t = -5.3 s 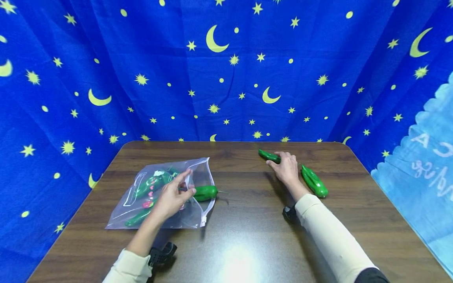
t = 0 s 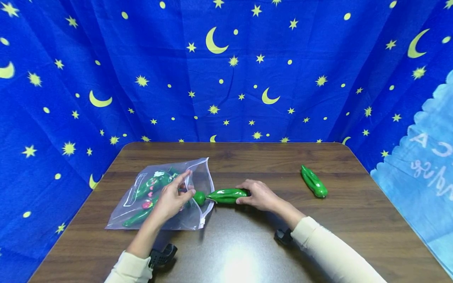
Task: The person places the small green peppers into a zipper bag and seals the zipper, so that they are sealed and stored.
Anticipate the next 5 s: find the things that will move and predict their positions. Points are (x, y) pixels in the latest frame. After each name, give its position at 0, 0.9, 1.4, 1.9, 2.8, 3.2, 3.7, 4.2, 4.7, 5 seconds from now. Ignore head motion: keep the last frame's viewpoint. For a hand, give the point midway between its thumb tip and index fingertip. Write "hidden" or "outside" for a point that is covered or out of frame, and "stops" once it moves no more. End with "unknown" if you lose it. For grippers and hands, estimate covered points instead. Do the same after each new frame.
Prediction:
small green pepper: (229, 196) (227, 197) (226, 200) (219, 200) (206, 195) (203, 194) (199, 194) (197, 193) stops
small green pepper: (197, 197) (196, 200) (195, 200) (187, 204) hidden hidden hidden hidden hidden hidden
right hand: (234, 196) (233, 196) (232, 198) (224, 199) (213, 194) (210, 193) (207, 193) (203, 192) (202, 190) (208, 185)

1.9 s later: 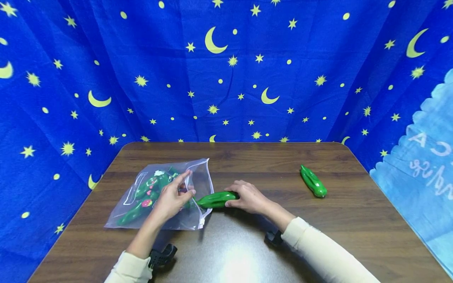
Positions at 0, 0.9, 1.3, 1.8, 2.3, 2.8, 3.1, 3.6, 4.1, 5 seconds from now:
small green pepper: (219, 200) (206, 195) (202, 194) (199, 194) (196, 193) stops
right hand: (223, 199) (213, 194) (210, 193) (206, 193) (203, 192) (201, 190) (208, 185) (238, 177) (263, 174) (298, 174)

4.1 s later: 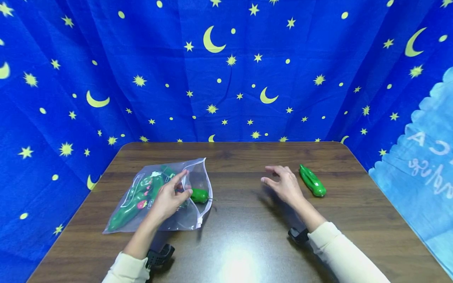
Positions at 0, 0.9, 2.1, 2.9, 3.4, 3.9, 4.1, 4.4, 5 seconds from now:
small green pepper: (312, 181) (308, 178) (312, 181) (312, 180) (311, 180) (302, 179) (297, 179) (291, 181) (279, 181)
right hand: (262, 174) (297, 173) (316, 181) (318, 186) (318, 184) (309, 182) (304, 182) (298, 183) (285, 184)

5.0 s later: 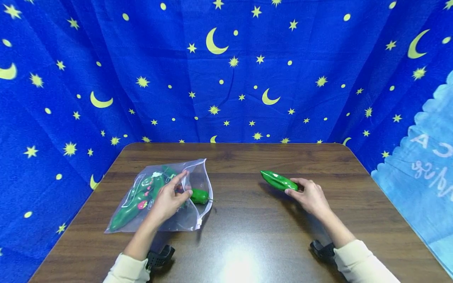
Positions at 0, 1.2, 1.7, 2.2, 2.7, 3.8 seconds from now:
small green pepper: (280, 182) (245, 196) (234, 200) (230, 199) (223, 199) (213, 196)
right hand: (287, 185) (251, 197) (242, 200) (238, 200) (232, 199) (218, 197)

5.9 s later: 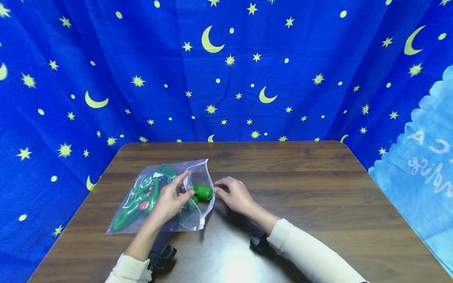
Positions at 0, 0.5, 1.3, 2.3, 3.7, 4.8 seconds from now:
small green pepper: (198, 192) (198, 192) (196, 191) (192, 188) (174, 190) (174, 190)
left hand: (189, 182) (189, 182) (189, 182) (188, 182) (186, 182) (178, 192)
right hand: (213, 187) (214, 189) (204, 191) (201, 188) (196, 227) (196, 226)

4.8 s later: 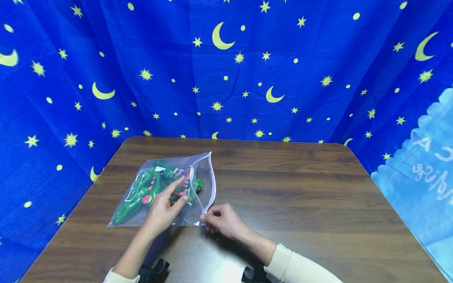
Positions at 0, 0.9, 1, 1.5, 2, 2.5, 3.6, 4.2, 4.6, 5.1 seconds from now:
left hand: (184, 187) (196, 235) (197, 232) (197, 226) (197, 227) (197, 226) (198, 227) stops
right hand: (201, 222) (202, 220) (202, 220) (203, 220) (202, 222) (202, 219) (200, 205) (203, 188) (207, 176) (206, 165)

